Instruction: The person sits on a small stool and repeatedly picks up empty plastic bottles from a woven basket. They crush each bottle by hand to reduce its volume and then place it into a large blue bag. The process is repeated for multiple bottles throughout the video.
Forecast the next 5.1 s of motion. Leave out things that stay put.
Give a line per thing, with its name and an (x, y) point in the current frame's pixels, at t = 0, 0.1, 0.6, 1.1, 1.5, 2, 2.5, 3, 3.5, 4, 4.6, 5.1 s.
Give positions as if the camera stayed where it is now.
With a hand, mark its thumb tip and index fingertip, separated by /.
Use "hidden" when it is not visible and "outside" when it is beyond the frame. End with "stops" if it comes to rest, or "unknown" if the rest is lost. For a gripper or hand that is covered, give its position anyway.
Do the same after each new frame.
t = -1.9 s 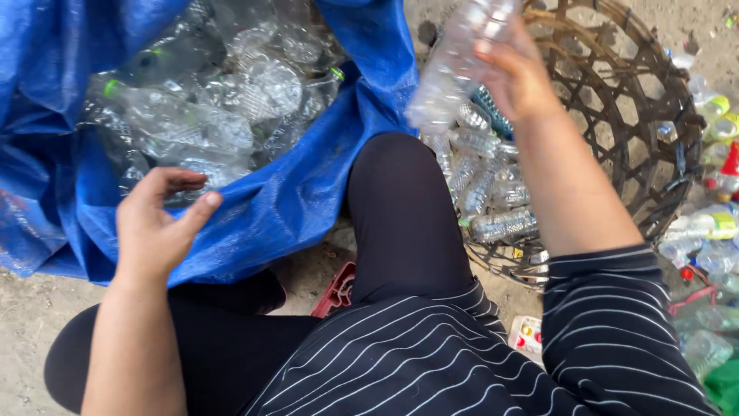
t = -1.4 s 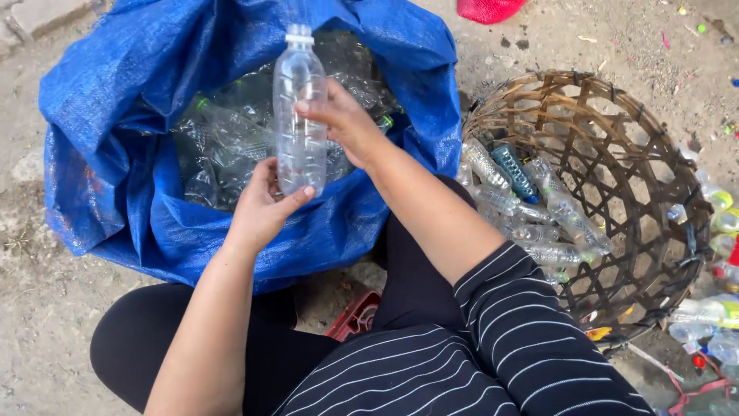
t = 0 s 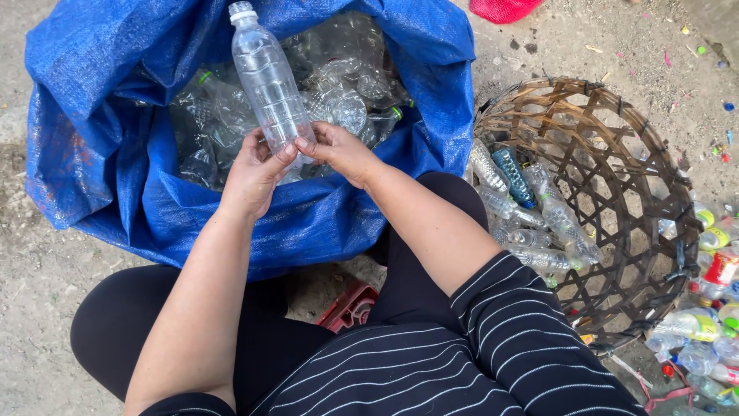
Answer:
clear plastic bottle with white neck ring: (271, 90) (271, 91) (272, 89) (271, 91) (278, 89) (267, 85) (271, 86) (281, 85) (287, 87) (287, 87) (288, 98) (294, 105)
left hand: (298, 146)/(274, 130) (299, 145)/(281, 132) (301, 144)/(283, 134) (297, 144)/(284, 136) (305, 148)/(287, 130) (298, 138)/(283, 126) (300, 136)/(286, 129) (304, 134)/(287, 127) (299, 137)/(291, 135) (289, 131)/(286, 124) (294, 133)/(288, 117) (296, 133)/(288, 118)
right hand: (294, 142)/(295, 132) (294, 143)/(295, 132) (296, 142)/(297, 130) (296, 141)/(297, 132) (296, 133)/(299, 127) (292, 141)/(293, 126) (299, 139)/(297, 124) (306, 137)/(305, 122) (301, 137)/(305, 128) (313, 123)/(307, 115) (313, 127)/(314, 125) (310, 121)/(310, 115)

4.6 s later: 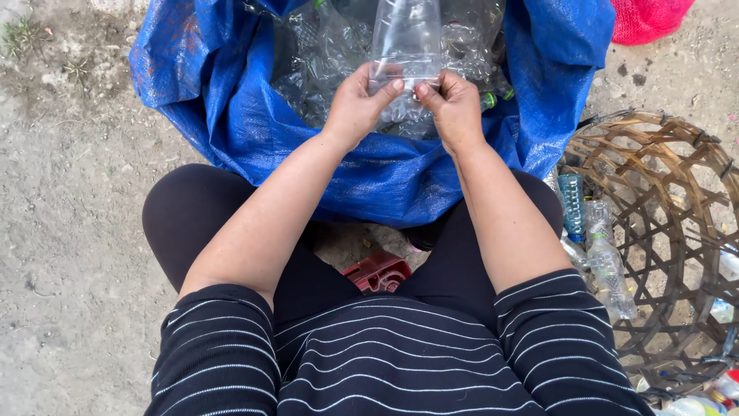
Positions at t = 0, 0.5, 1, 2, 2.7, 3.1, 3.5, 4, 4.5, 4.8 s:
clear plastic bottle with white neck ring: (408, 52) (411, 61) (407, 72) (403, 104) (398, 121) (399, 124) (394, 115) (410, 107) (413, 73) (401, 58)
left hand: (401, 88)/(399, 71) (403, 89)/(399, 72) (400, 79)/(393, 60) (397, 86)/(391, 79) (401, 82)/(395, 63) (399, 81)/(390, 78) (388, 78)/(383, 68) (398, 93)/(388, 80) (394, 103)/(395, 86) (386, 81)/(386, 75)
right hand: (418, 90)/(420, 88) (418, 82)/(421, 76) (414, 83)/(416, 77) (406, 88)/(409, 69) (409, 84)/(405, 70) (401, 84)/(404, 82) (410, 76)/(409, 61) (421, 63)/(428, 65) (426, 67)/(426, 67) (409, 83)/(409, 82)

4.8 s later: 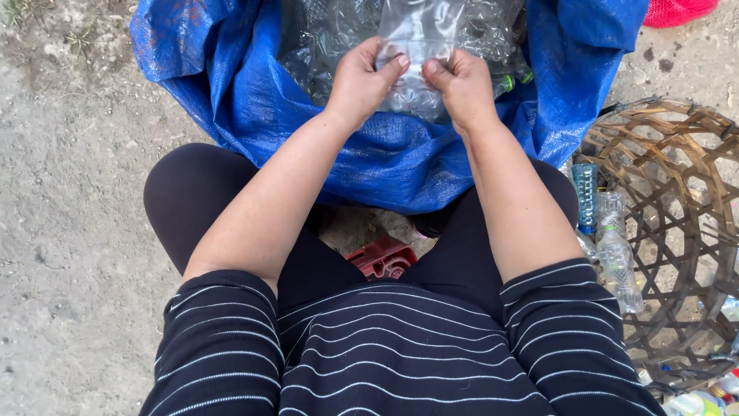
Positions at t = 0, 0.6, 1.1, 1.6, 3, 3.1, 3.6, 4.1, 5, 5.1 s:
clear plastic bottle with white neck ring: (419, 40) (413, 27) (410, 34) (400, 34) (433, 64) (433, 64) (433, 64) hidden hidden hidden
textured clear plastic bottle with green neck ring: hidden hidden hidden hidden (520, 179) (520, 179) (628, 181) (474, 78) (381, 51) (382, 54)
left hand: (403, 64)/(403, 58) (402, 75)/(394, 44) (397, 73)/(391, 69) (393, 71)/(383, 66) (384, 99)/(384, 88) (381, 98)/(382, 88) (396, 97)/(399, 85) (448, 158)/(443, 69) (387, 91)/(374, 57) (388, 92)/(373, 59)
right hand: (427, 67)/(427, 67) (417, 71)/(420, 49) (405, 70)/(413, 52) (405, 78)/(413, 71) (502, 220)/(531, 218) (501, 219)/(529, 218) (675, 194)/(699, 188) (570, 50)/(582, 28) (400, 103)/(398, 78) (398, 101)/(397, 80)

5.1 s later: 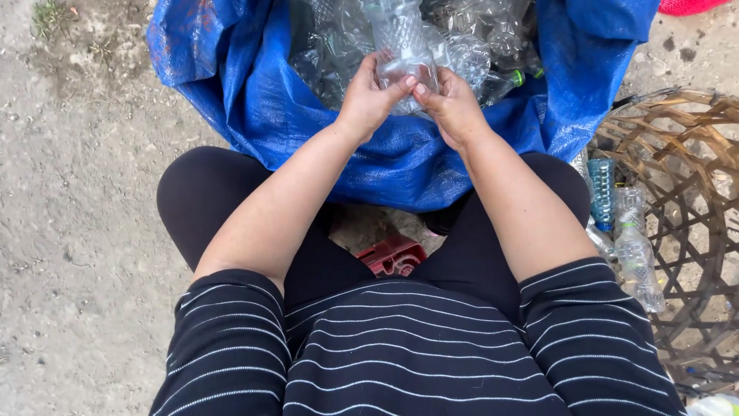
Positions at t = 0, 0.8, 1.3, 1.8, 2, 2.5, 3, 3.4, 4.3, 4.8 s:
textured clear plastic bottle with green neck ring: (401, 49) (405, 46) (404, 46) (414, 48) (409, 59) (410, 67) (413, 77) (415, 79) (410, 95) (403, 82)
left hand: (409, 82)/(392, 53) (408, 89)/(383, 43) (399, 79)/(383, 44) (398, 83)/(397, 61) (398, 86)/(395, 64) (401, 72)/(399, 68) (409, 76)/(401, 61) (410, 77)/(403, 62) (415, 76)/(404, 54) (398, 72)/(388, 54)
right hand: (418, 90)/(417, 71) (420, 83)/(417, 59) (421, 78)/(420, 61) (415, 84)/(420, 67) (422, 75)/(422, 61) (419, 78)/(425, 73) (426, 79)/(422, 66) (416, 87)/(419, 72) (410, 81)/(418, 59) (424, 80)/(421, 70)

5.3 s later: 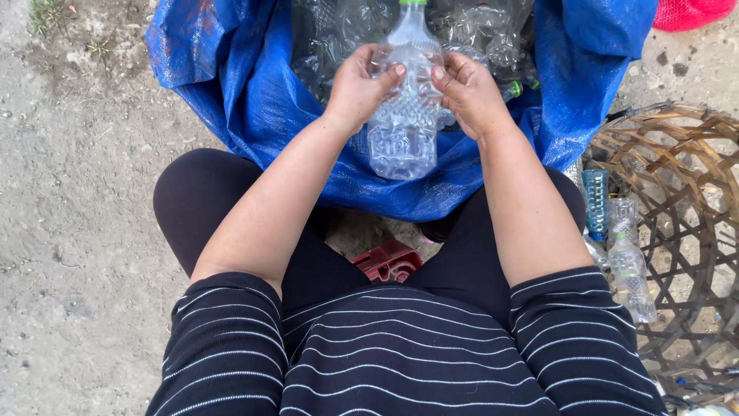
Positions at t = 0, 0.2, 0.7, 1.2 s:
textured clear plastic bottle with green neck ring: (406, 98) (411, 102) (410, 111) (415, 122)
left hand: (400, 72)/(391, 51) (403, 79)/(396, 65) (412, 74)/(398, 53) (418, 79)/(408, 62)

